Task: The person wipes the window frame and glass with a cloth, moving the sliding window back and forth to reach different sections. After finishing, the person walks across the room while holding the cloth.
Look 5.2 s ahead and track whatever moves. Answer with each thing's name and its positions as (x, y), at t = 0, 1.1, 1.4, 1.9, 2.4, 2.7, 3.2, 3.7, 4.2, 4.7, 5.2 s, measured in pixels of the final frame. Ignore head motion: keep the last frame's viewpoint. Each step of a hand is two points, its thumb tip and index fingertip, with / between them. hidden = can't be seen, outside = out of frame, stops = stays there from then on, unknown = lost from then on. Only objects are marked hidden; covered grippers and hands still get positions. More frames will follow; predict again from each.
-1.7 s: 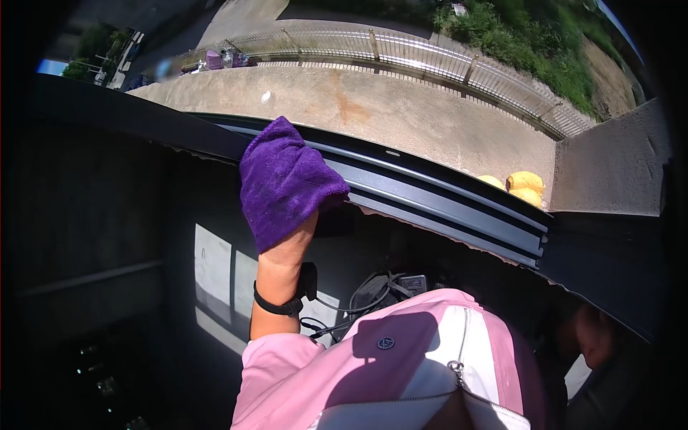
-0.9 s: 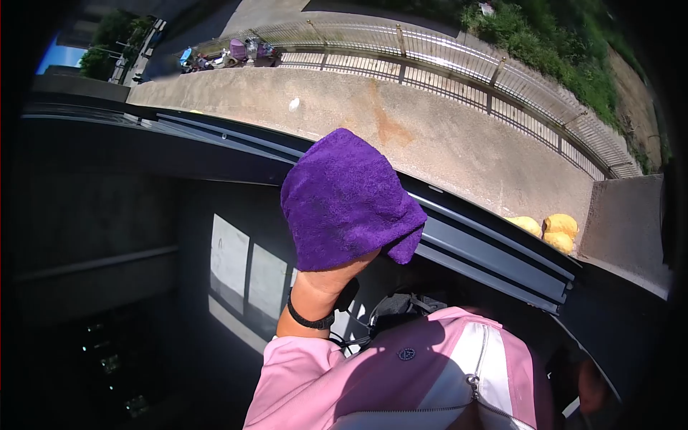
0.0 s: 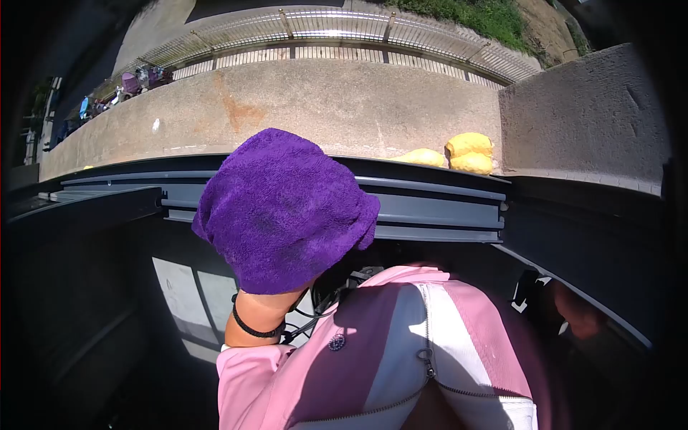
purple cloth: (282, 210) (439, 238) (451, 243) (453, 237) (440, 235) (443, 240) (456, 240) (332, 239) (460, 209) (209, 222) (169, 277)
left hand: (344, 216)/(339, 179) (456, 246)/(489, 225) (485, 247)/(506, 215) (488, 250)/(500, 222) (469, 251)/(497, 227) (479, 249)/(492, 225) (490, 246)/(506, 219) (395, 236)/(388, 212) (481, 227)/(491, 213) (249, 220)/(252, 188) (140, 304)/(141, 250)
right hand: (585, 296)/(598, 299) (587, 281)/(580, 280) (585, 279)/(583, 281) (581, 288)/(580, 280) (585, 299)/(581, 282) (587, 276)/(585, 272) (578, 272)/(573, 267) (573, 276)/(572, 277) (590, 293)/(580, 269) (576, 282)/(570, 269) (579, 276)/(573, 260)

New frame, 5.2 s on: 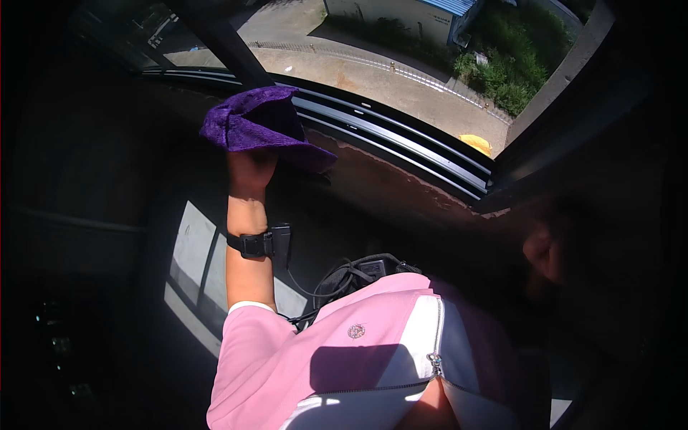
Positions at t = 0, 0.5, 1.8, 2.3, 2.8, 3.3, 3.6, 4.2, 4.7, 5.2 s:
purple cloth: (258, 124) (303, 201) (349, 116) (331, 109) (352, 119) (336, 115) (383, 126) (344, 107) (331, 112) (388, 98)
dark-framed sliding window pane: (172, 38) (172, 38) (172, 43) (177, 48) (182, 53) (177, 57) (180, 56) (184, 55) (182, 57) (189, 45)
left hand: (228, 122)/(256, 99) (258, 208)/(295, 160) (270, 66)/(212, 47) unknown
right hand: (551, 229)/(546, 223) (386, 265)/(400, 185) (337, 156)/(313, 115) (325, 135)/(306, 104) (345, 144)/(334, 118) (334, 140)/(321, 118) (379, 134)/(386, 107) (347, 102)/(340, 72) (332, 99)/(308, 77) (413, 68)/(410, 42)

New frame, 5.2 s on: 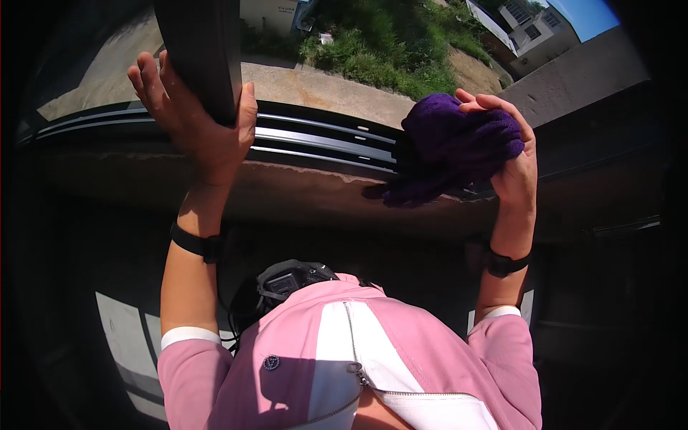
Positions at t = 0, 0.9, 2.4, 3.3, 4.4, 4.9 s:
purple cloth: (457, 145) (394, 174) (377, 177) (378, 176) (372, 191) (437, 201)
dark-framed sliding window pane: (97, 64) (99, 87) (98, 98) (89, 88) (94, 73) (93, 61)
right hand: (497, 129)/(479, 96) (352, 144)/(349, 125) (349, 127)/(348, 111) (347, 129)/(346, 114) (361, 146)/(360, 131) (429, 153)/(435, 145)

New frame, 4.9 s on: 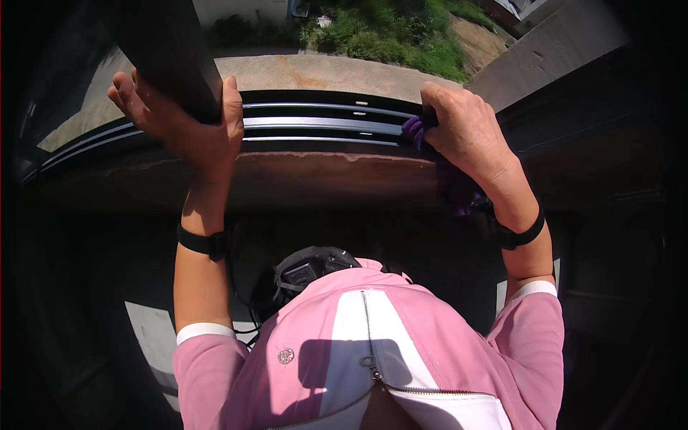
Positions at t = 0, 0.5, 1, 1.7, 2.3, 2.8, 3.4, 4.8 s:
purple cloth: (449, 174) (472, 202) (479, 225) (454, 224) (468, 277) (468, 332) (471, 346) (471, 323)
dark-framed sliding window pane: (75, 91) (63, 89) (49, 78) hidden hidden hidden outside outside
left hand: (235, 79)/(151, 62) (232, 80)/(144, 67) (222, 83)/(133, 71) (211, 94)/(145, 74) (236, 84)/(172, 46) (341, 96)/(298, 29) (470, 129)/(481, 139) (315, 49)/(277, 54)
right hand: (436, 123)/(441, 114) (494, 176)/(497, 167) (507, 159)/(514, 150) (460, 214)/(462, 204) (477, 284)/(486, 266) (489, 335)/(500, 320) (492, 355)/(503, 340) (496, 332)/(505, 315)

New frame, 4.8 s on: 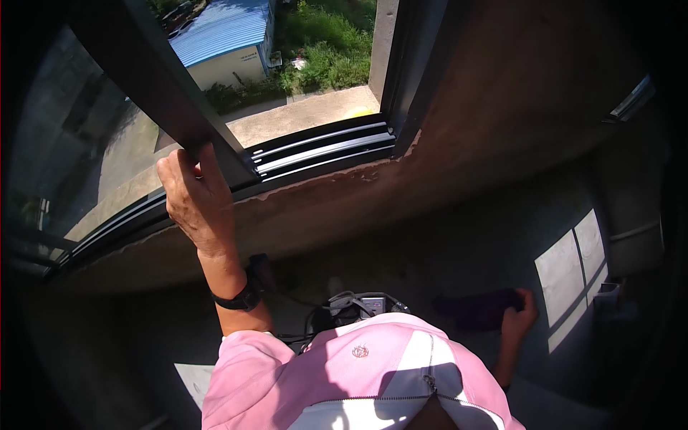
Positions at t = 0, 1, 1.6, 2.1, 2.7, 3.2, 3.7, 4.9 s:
purple cloth: (482, 310) (437, 257) (493, 258) (475, 244) hidden hidden (391, 257) (232, 300)
dark-framed sliding window pane: (86, 145) (104, 164) (78, 178) (114, 152) (164, 114) (161, 109) (82, 23) (82, 23)
left hand: (201, 144)/(186, 155) (233, 146)/(190, 141) (218, 148)/(181, 155) (287, 118)/(260, 120) (407, 114)/(369, 90) (425, 162)/(369, 104) (376, 281)/(368, 244) (217, 288)/(214, 269)
right hand: (512, 312)/(517, 291) (473, 252)/(470, 231) (508, 252)/(507, 228) (497, 242)/(493, 221) (503, 245)/(497, 222) (485, 228)/(473, 205) (389, 253)/(388, 236) (234, 295)/(238, 291)

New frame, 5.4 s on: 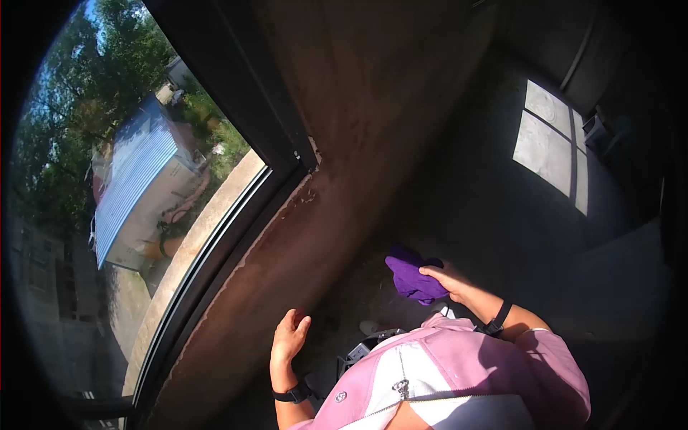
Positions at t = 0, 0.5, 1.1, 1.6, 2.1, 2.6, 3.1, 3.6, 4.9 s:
purple cloth: (414, 276) (529, 220) outside (101, 38) hidden hidden (34, 183) (83, 212) (107, 324)
left hand: (307, 318)/(299, 309) (523, 252)/(500, 203) (280, 349)/(231, 332) (234, 401)/(215, 397) (255, 403)/(237, 403) outside outside outside outside
right hand: (420, 268)/(418, 266) (544, 232)/(528, 216) (310, 19)/outside unknown

